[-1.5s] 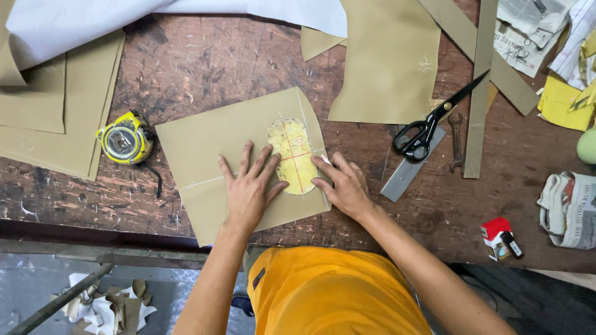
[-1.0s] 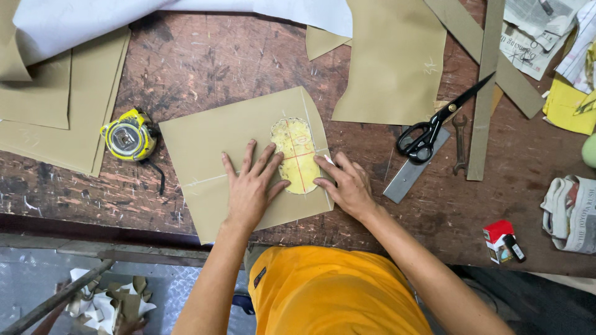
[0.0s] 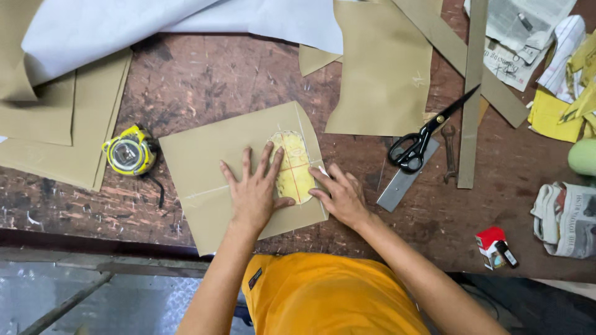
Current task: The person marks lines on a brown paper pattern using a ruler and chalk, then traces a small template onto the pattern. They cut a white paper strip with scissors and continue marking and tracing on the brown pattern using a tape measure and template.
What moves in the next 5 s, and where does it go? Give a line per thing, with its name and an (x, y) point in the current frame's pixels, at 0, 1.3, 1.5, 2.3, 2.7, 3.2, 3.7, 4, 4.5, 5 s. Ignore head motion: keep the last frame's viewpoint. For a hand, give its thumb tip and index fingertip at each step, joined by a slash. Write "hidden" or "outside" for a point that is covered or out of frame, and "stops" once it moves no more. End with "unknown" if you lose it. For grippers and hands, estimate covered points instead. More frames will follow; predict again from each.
white chalk stick: (323, 171) (323, 170) (323, 170) (322, 170) (322, 171) (322, 172) (332, 165) (329, 166) (330, 154) (287, 131)
left hand: (292, 205)/(280, 150) (282, 197)/(278, 172) (282, 197)/(276, 171) (283, 199)/(275, 165) (285, 198)/(277, 174) (304, 195)/(293, 151) (301, 202)/(296, 147) stops
right hand: (311, 193)/(311, 168) (311, 193)/(312, 168) (311, 194)/(312, 169) (310, 194)/(311, 169) (310, 194)/(311, 169) (311, 194)/(310, 169) (320, 185)/(320, 164) (319, 187)/(319, 166) (333, 157)/(330, 147) (291, 130)/(288, 124)

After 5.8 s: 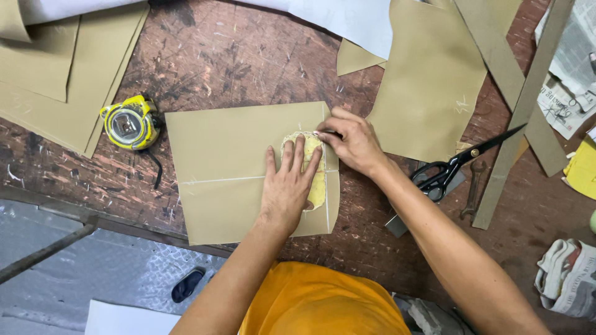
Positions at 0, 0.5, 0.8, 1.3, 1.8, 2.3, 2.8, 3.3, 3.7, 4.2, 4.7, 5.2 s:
white chalk stick: (318, 133) (305, 130) (317, 132) (322, 136) (327, 142) (328, 143) (332, 143) (353, 150) (339, 138) (331, 139) (323, 130) (311, 127)
left hand: (308, 205)/(317, 146) (308, 205)/(317, 146) (308, 206)/(318, 145) (308, 206)/(318, 143) (307, 207)/(318, 143) (307, 206)/(318, 144) (306, 206)/(318, 144) (306, 205)/(318, 144) (307, 206)/(318, 144) (307, 206)/(317, 144) (307, 204)/(319, 144) (307, 191)/(318, 145)
right hand: (323, 135)/(321, 128) (312, 131)/(305, 124) (326, 133)/(317, 128) (328, 136)/(323, 133) (334, 145)/(330, 140) (335, 149)/(333, 142) (339, 142)/(337, 137) (357, 149)/(352, 148) (339, 143)/(337, 136) (330, 143)/(327, 135) (325, 131)/(322, 125) (316, 128)/(313, 122)

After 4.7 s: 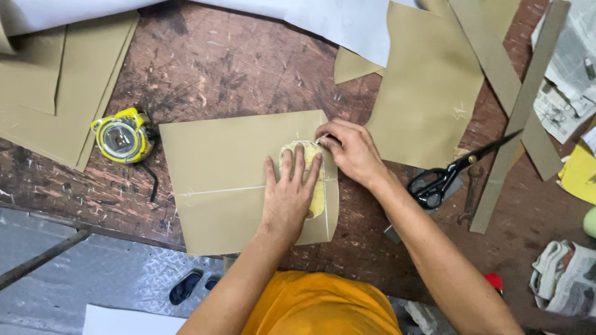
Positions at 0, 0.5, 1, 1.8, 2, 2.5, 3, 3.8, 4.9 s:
white chalk stick: (320, 139) (308, 136) (307, 137) (295, 142) (291, 142) (285, 150) (287, 142) (281, 159) (282, 167)
left hand: (306, 212)/(317, 152) (306, 199)/(316, 153) (312, 199)/(315, 153) (314, 204)/(315, 155) (315, 208)/(316, 158) (321, 213)/(318, 161) (330, 212)/(323, 161) (332, 209)/(327, 165) (334, 206)/(329, 168)
right hand: (323, 139)/(320, 133) (313, 137)/(310, 131) (314, 138)/(310, 131) (303, 142)/(300, 137) (301, 143)/(298, 138) (289, 149)/(288, 144) (291, 138)/(288, 133) (286, 152)/(285, 148) (287, 158)/(285, 155)

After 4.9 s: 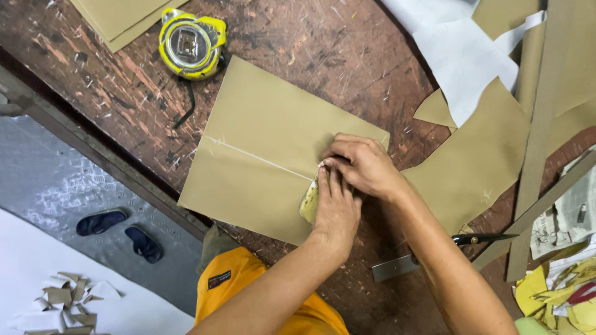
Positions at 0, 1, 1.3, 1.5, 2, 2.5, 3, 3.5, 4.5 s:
white chalk stick: (322, 165) (370, 257) (361, 255) (355, 253) (341, 250) (328, 246) (323, 188) (320, 176) (316, 179)
left hand: (342, 222)/(354, 186) (332, 202)/(359, 162) (323, 215)/(355, 163) (325, 205)/(355, 160) (327, 163)/(351, 159) (319, 176)/(363, 174) (328, 174)/(365, 173) (334, 170)/(366, 173) (342, 170)/(366, 176)
right hand: (332, 159)/(330, 155) (375, 251)/(370, 254) (324, 233)/(330, 222) (320, 228)/(330, 216) (318, 221)/(329, 205) (316, 235)/(316, 228) (323, 192)/(329, 181) (320, 176)/(326, 172) (315, 187)/(320, 177)

